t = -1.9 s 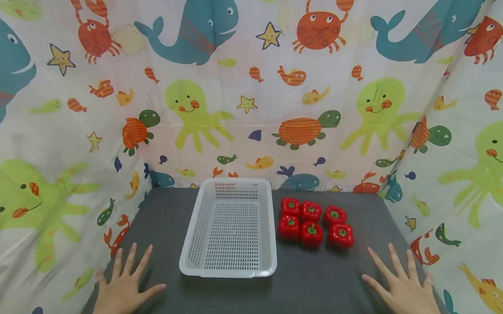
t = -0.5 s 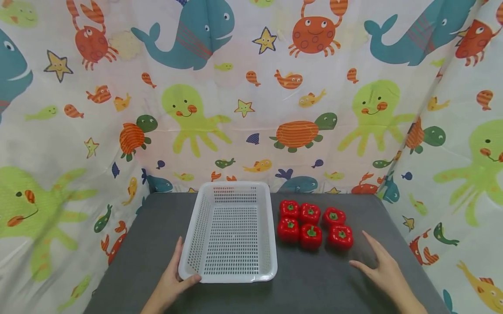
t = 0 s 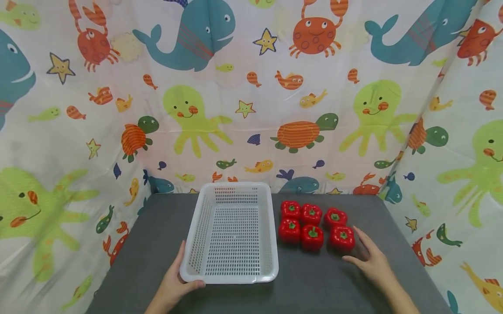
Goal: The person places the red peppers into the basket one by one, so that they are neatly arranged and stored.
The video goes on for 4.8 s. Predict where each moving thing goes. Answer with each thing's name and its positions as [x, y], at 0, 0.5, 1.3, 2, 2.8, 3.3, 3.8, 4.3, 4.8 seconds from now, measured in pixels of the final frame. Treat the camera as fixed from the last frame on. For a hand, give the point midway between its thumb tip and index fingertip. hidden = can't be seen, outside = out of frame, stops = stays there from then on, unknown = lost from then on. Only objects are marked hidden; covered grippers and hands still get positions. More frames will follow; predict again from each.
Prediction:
red bell pepper: [342, 238] [342, 238] [346, 240] [343, 232] [328, 225] [317, 219] [305, 212] [293, 208] [282, 207]
right hand: [348, 238] [346, 235] [348, 237] [347, 229] [332, 222] [321, 217] [310, 210] [298, 206] [288, 206]

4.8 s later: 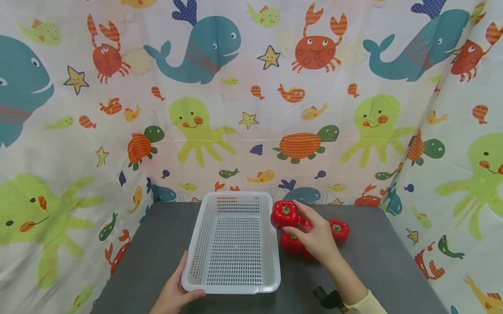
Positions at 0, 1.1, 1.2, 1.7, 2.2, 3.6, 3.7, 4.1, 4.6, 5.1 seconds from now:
red bell pepper: [284, 215] [265, 207] [263, 206] [256, 204] [249, 203] [234, 203] [234, 204] [231, 207] [228, 212] [227, 215]
right hand: [290, 213] [271, 205] [269, 204] [260, 202] [255, 201] [240, 200] [239, 201] [237, 205] [234, 210] [233, 213]

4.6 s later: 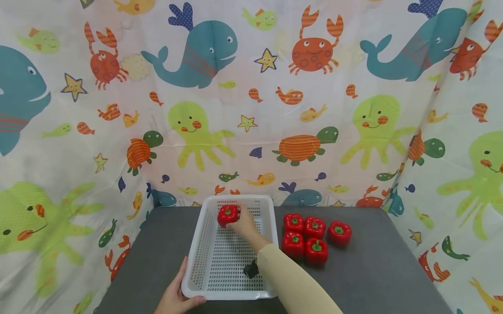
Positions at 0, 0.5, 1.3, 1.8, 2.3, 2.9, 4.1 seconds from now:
right hand: [234, 213] [233, 216] [235, 215] [242, 206] [245, 200] [256, 204] [298, 231]

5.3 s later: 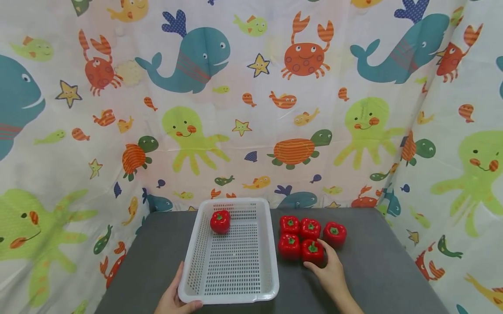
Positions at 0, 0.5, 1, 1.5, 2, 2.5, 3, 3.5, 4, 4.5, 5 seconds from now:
red bell pepper: [312, 250] [313, 251] [318, 253] [319, 248] [313, 239] [297, 228] [281, 220] [268, 217] [258, 216] [248, 213] [243, 213]
right hand: [312, 248] [315, 249] [321, 250] [323, 244] [317, 236] [302, 224] [287, 216] [274, 214] [263, 212] [253, 210] [248, 211]

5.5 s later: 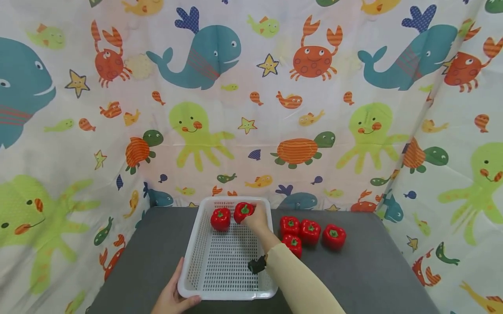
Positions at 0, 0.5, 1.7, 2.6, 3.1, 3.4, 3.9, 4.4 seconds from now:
right hand: [249, 213] [247, 215] [246, 216] [252, 210] [267, 218] [278, 222] [291, 239] [292, 245]

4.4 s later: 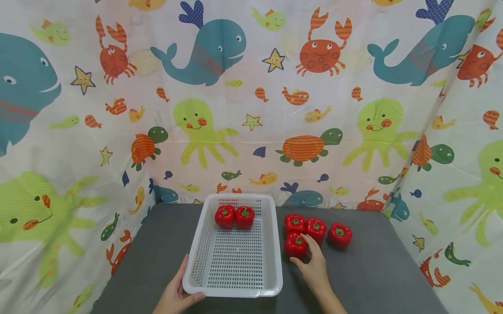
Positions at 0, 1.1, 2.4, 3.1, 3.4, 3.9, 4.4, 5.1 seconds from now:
red bell pepper: [296, 245] [300, 241] [269, 219] [245, 212] [236, 211] [225, 221] [220, 230] [219, 232]
right hand: [297, 244] [303, 239] [272, 217] [248, 209] [239, 209] [228, 219] [224, 229] [224, 232]

